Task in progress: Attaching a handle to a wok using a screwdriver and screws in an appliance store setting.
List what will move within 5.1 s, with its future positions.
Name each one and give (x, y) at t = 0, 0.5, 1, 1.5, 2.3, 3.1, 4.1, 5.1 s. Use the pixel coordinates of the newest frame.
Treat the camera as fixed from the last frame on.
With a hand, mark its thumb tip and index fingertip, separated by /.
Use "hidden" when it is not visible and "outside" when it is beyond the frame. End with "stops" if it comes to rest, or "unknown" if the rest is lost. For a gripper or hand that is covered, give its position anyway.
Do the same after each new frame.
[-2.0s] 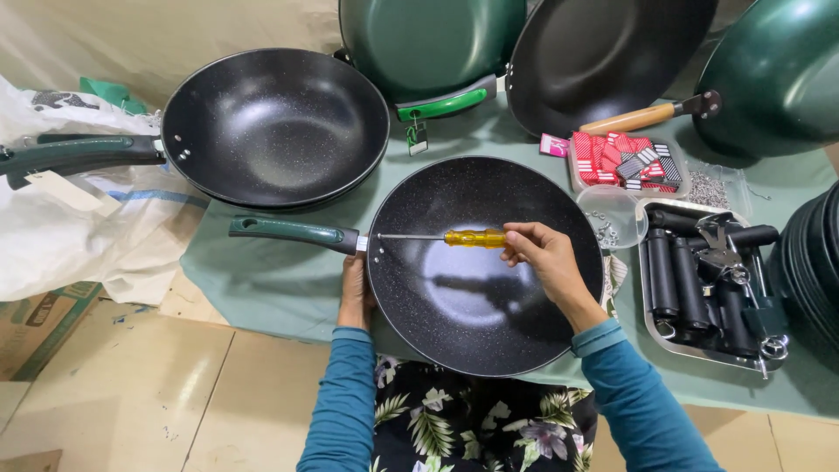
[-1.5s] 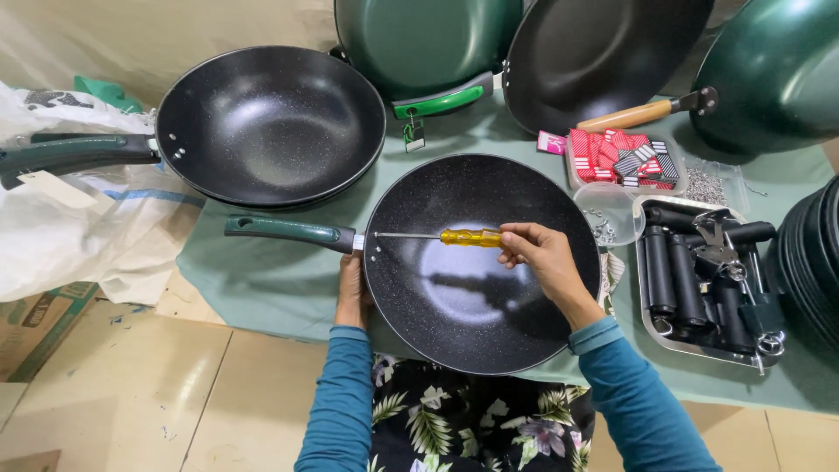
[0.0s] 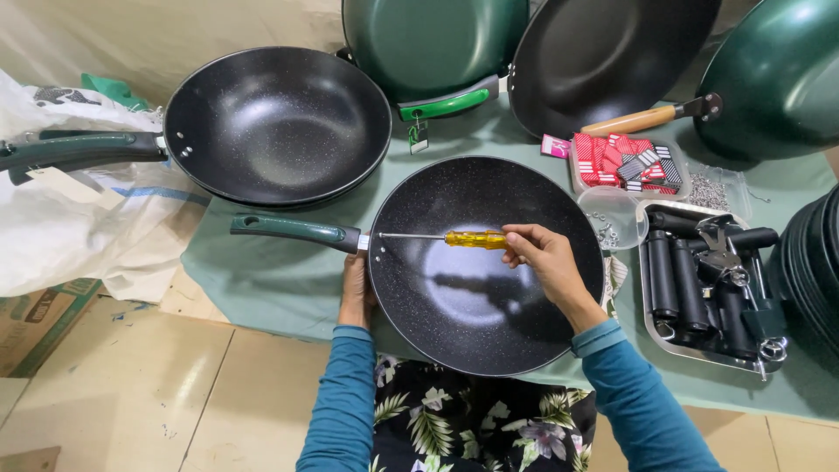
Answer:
left hand: (376, 241)/(379, 237) (377, 240)/(379, 237) (373, 255)/(376, 252) stops

